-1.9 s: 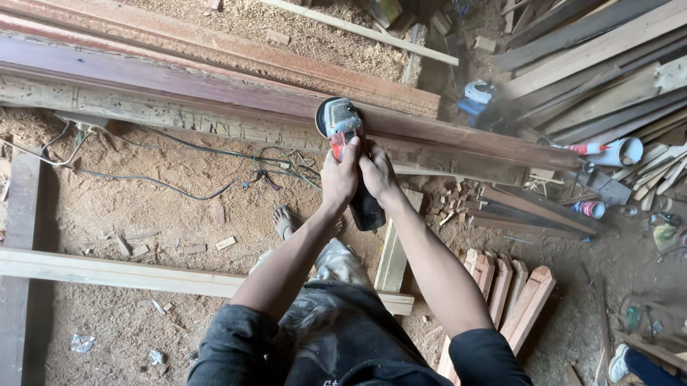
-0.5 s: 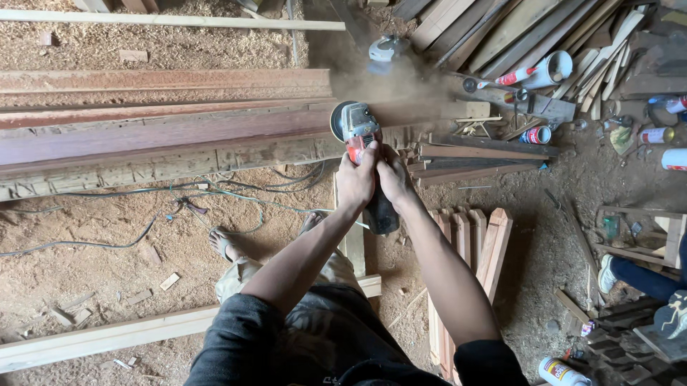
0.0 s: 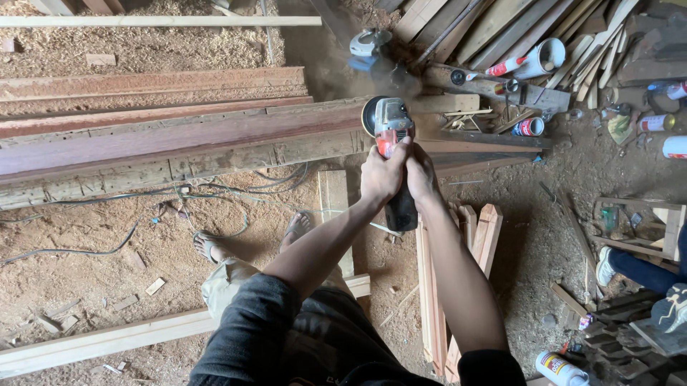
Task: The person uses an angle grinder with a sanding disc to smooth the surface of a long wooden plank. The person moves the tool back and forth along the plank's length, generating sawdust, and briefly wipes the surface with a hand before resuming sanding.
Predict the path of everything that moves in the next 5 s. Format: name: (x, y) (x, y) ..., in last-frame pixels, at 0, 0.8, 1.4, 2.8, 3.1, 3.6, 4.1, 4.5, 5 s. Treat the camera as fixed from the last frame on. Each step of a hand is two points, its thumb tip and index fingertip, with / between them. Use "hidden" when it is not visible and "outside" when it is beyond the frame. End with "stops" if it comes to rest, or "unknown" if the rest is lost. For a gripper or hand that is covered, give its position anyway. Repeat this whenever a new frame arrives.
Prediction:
red and grey angle grinder: (393, 150) (292, 158) (235, 168) (354, 151) (278, 159) (185, 171) (307, 150) (352, 144) (392, 137)
left hand: (410, 146)/(392, 162) (295, 153)/(297, 165) (241, 163)/(249, 172) (364, 143)/(356, 160) (282, 153)/(289, 169) (185, 162)/(204, 173) (315, 145)/(315, 164) (365, 138)/(358, 158) (409, 131)/(394, 151)
right hand: (407, 147)/(394, 155) (297, 156)/(294, 160) (234, 164)/(238, 163) (368, 144)/(361, 146) (283, 151)/(284, 160) (178, 170)/(187, 161) (311, 148)/(307, 150) (357, 142)/(349, 145) (402, 135)/(394, 142)

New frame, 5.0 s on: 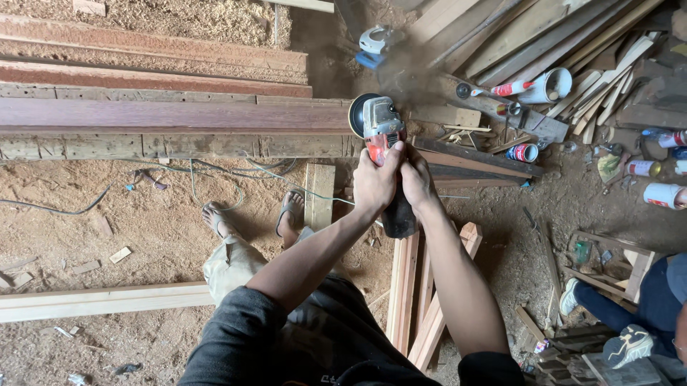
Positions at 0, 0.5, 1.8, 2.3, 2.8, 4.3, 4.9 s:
red and grey angle grinder: (384, 151) (422, 157) outside outside outside outside outside
long reddish-brown wooden plank: (86, 115) (86, 115) (1, 118) (43, 153) (47, 121) outside outside
left hand: (403, 150)/(385, 165) (444, 156)/(418, 167) outside outside (58, 165)/(37, 83) outside outside
right hand: (396, 150)/(386, 156) (436, 158)/(423, 160) outside outside outside outside outside

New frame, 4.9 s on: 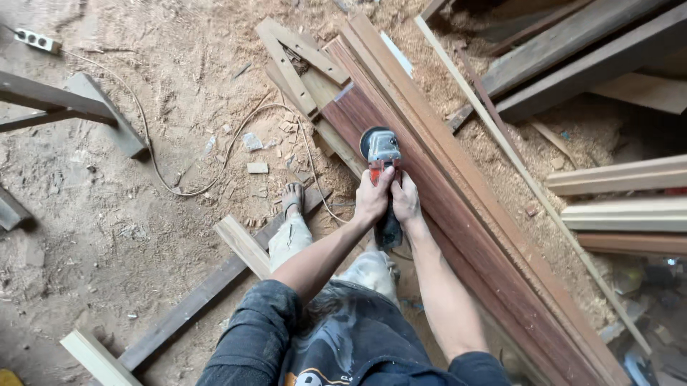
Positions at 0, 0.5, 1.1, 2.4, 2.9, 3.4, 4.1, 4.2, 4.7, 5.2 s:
red and grey angle grinder: (382, 176) (360, 144) (369, 158) (442, 246) (377, 164) (361, 146) (408, 215) (393, 196) (337, 139) (388, 207)
left hand: (392, 172)/(383, 183) (367, 137)/(360, 151) (375, 156)/(364, 167) (458, 256)/(434, 250) (387, 163)/(374, 172) (369, 145)/(358, 155) (421, 221)/(401, 221) (403, 199)/(387, 202) (344, 137)/(336, 147) (397, 211)/(380, 214)
right hand: (392, 182)/(390, 176) (369, 156)/(375, 138) (376, 174)/(387, 161) (447, 255)/(449, 245) (382, 177)/(384, 170) (364, 154)/(365, 151) (410, 221)/(413, 218) (395, 206)/(396, 200) (338, 150)/(341, 145) (393, 217)/(388, 212)

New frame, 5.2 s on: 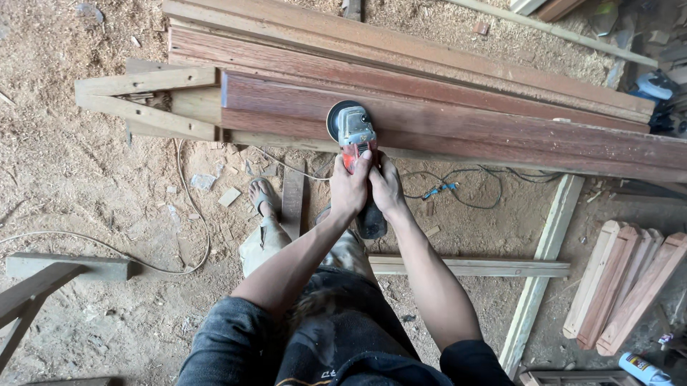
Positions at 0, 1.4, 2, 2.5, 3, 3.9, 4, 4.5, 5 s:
red and grey angle grinder: (359, 158) (344, 150) (398, 157) (476, 172) (537, 175) (415, 150) (395, 147) (417, 146) (469, 153)
left hand: (370, 158)/(358, 169) (354, 148)/(346, 155) (412, 157)/(398, 165) (497, 174)/(473, 182) (566, 179)/(528, 181) (430, 148)/(415, 157) (409, 143)/(396, 152) (433, 141)/(419, 153) (489, 151)/(467, 161)
right hand: (370, 163)/(363, 159) (358, 158)/(352, 149) (410, 162)/(400, 156) (484, 174)/(473, 170) (546, 181)/(531, 173) (425, 155)/(418, 149) (405, 149)/(399, 143) (429, 151)/(420, 143) (479, 159)/(468, 153)

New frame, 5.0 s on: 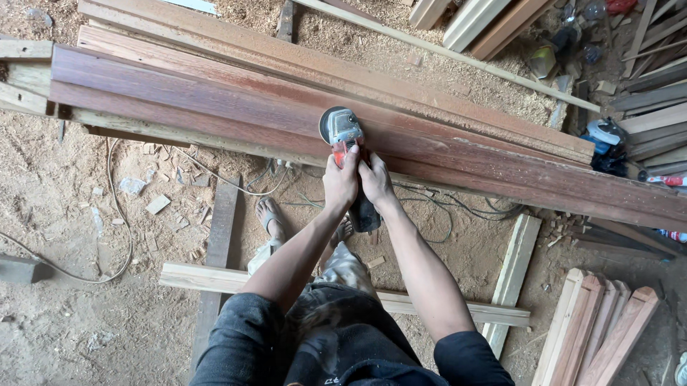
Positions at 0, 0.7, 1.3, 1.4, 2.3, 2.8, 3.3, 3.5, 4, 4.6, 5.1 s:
red and grey angle grinder: (348, 158) (416, 174) (469, 189) (455, 187) (308, 159) (400, 184) (468, 201) (491, 203) (522, 206) (418, 183) (376, 165)
left hand: (358, 153)/(350, 167) (434, 172)/(416, 183) (495, 194)/(464, 196) (479, 192)/(452, 195) (314, 153)/(311, 164) (416, 184)/(400, 195) (493, 202)/(467, 211) (517, 205)/(489, 213) (551, 212)/(516, 213) (435, 182)/(421, 193) (387, 160)/(377, 168)
right hand: (358, 164)/(354, 160) (425, 177)/(417, 178) (478, 196)/(467, 189) (467, 194)/(457, 187) (315, 163)/(317, 162) (409, 188)/(401, 186) (479, 204)/(467, 200) (498, 206)/(485, 202) (531, 214)/(518, 207) (426, 186)/(419, 185) (384, 170)/(381, 166)

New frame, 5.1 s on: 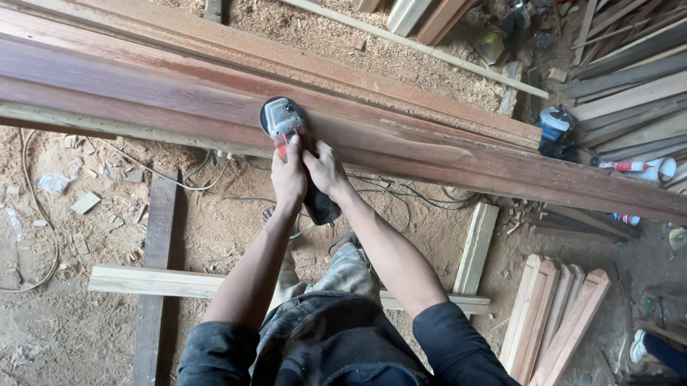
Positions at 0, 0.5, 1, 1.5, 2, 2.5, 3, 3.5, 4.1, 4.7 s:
red and grey angle grinder: (292, 148) (406, 173) (470, 188) (492, 191) (407, 170) (361, 176) (451, 195) (511, 205) (529, 203) (441, 186)
left hand: (298, 141)/(296, 152) (424, 169)/(407, 183) (494, 187)/(469, 196) (518, 192)/(486, 198) (425, 166)/(408, 179) (374, 172)/(363, 181) (472, 195)/(450, 204) (538, 206)/(508, 212) (559, 205)/(526, 211) (460, 183)/(443, 192)
right hand: (300, 153)/(301, 149) (417, 177)/(409, 173) (479, 189)/(467, 183) (502, 194)/(490, 187) (413, 170)/(405, 170) (370, 181)/(367, 175) (460, 196)/(448, 194) (521, 205)/(506, 203) (536, 205)/(524, 198) (450, 187)/(441, 184)

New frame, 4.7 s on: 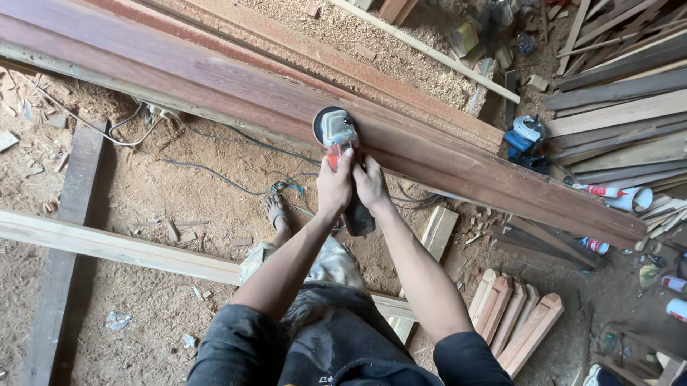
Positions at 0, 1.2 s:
red and grey angle grinder: (341, 159) (442, 182)
left hand: (353, 154)/(346, 167) (461, 182)/(440, 191)
right hand: (350, 160)/(348, 159) (449, 184)/(440, 180)

